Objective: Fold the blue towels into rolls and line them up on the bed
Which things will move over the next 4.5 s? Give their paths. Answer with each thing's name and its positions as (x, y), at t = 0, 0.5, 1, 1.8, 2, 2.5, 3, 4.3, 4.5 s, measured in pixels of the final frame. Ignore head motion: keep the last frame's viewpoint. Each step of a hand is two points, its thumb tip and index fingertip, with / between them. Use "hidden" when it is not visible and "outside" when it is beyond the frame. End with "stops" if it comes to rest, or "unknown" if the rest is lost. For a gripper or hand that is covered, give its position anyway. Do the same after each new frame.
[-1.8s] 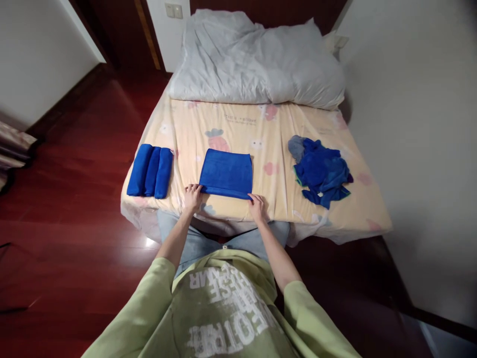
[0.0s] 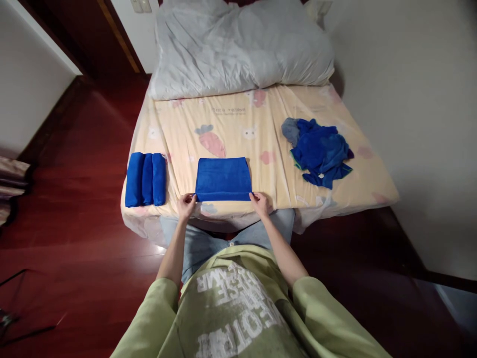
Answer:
right hand: (250, 193)/(251, 195) (250, 193)/(251, 195) (250, 192)/(251, 195) (250, 194)/(255, 195) (251, 194)/(251, 196) (252, 199)/(246, 194) (256, 201)/(248, 196) (254, 196)/(255, 202) (254, 196)/(255, 200)

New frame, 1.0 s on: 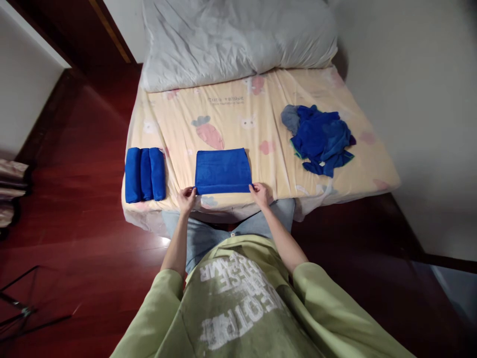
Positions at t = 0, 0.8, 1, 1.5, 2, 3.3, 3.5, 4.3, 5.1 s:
right hand: (249, 184)/(250, 186) (249, 185)/(254, 186) (251, 186)/(250, 187) (252, 190)/(245, 186) (256, 193)/(247, 188) (253, 188)/(255, 194) stops

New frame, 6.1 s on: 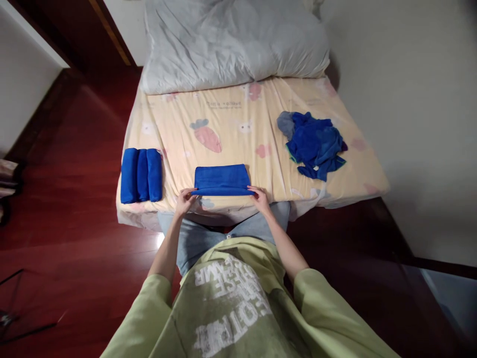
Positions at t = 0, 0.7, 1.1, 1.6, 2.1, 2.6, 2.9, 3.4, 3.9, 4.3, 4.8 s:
left hand: (197, 195)/(196, 191) (194, 189)/(194, 192) (194, 190)/(193, 193) (194, 189)/(193, 191) (195, 189)/(194, 190) (195, 194)/(199, 192) (197, 199)/(199, 188) (195, 190)/(196, 185) (194, 177)/(194, 177) (195, 173)/(195, 175) (201, 184)/(204, 176)
right hand: (251, 195)/(246, 190) (248, 189)/(251, 194) (248, 189)/(251, 194) (247, 189)/(249, 192) (247, 188)/(250, 191) (250, 192)/(246, 193) (251, 198)/(244, 190) (248, 190)/(244, 185) (247, 176)/(247, 175) (246, 174)/(247, 177) (246, 183)/(244, 179)

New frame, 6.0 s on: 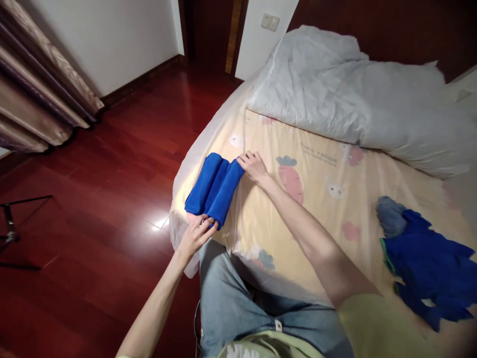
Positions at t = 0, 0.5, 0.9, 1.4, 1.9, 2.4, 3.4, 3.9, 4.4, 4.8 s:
faded blue towel: (449, 286) (449, 286) (449, 286) (449, 286) (449, 283) (410, 292) (344, 313) (374, 350) outside (334, 340)
left hand: (209, 229)/(221, 226) (202, 221)/(212, 214) (224, 251)/(234, 244) (292, 319)/(298, 326) (287, 329)/(290, 329) (299, 326)/(299, 318) (297, 331)/(298, 329) outside outside outside
right hand: (242, 162)/(236, 165) (228, 168)/(223, 164) (275, 242)/(274, 227) (385, 310)/(388, 297) (428, 297)/(431, 288) (351, 293)/(344, 276) (323, 344)/(319, 321) outside outside (318, 346)/(307, 338)

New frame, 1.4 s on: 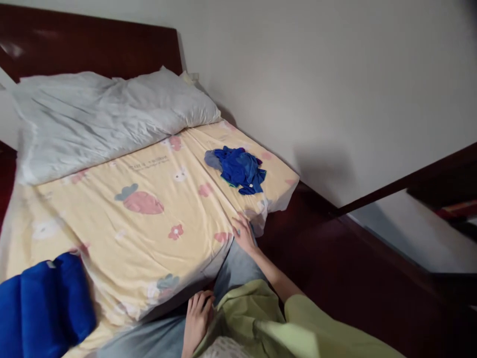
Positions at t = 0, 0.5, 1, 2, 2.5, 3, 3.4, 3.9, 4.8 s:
faded blue towel: (249, 174) (251, 174) (229, 208) (208, 268) (211, 279) (204, 300) (195, 307) (179, 327) (172, 317)
left hand: (208, 303)/(216, 299) (209, 316)/(214, 309) (203, 309)/(206, 299) (181, 333)/(181, 331) outside outside outside outside outside
right hand: (234, 225)/(230, 218) (247, 192)/(246, 186) (206, 247)/(197, 244) (201, 309)/(192, 300) outside/(198, 348) (202, 322)/(195, 331) (209, 309)/(197, 319) (231, 262)/(226, 262) (256, 260)/(254, 246)

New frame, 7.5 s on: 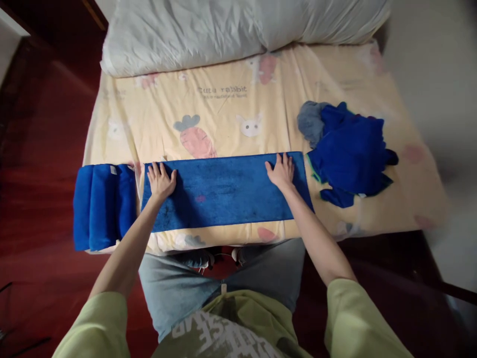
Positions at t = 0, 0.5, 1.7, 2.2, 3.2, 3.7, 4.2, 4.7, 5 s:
left hand: (175, 172)/(162, 164) (173, 169)/(156, 160) (168, 208)/(157, 195) (168, 209)/(157, 196) (240, 246)/(235, 225) (243, 240)/(238, 228) (236, 225)/(235, 234) stops
right hand: (268, 162)/(278, 155) (273, 159)/(287, 151) unknown

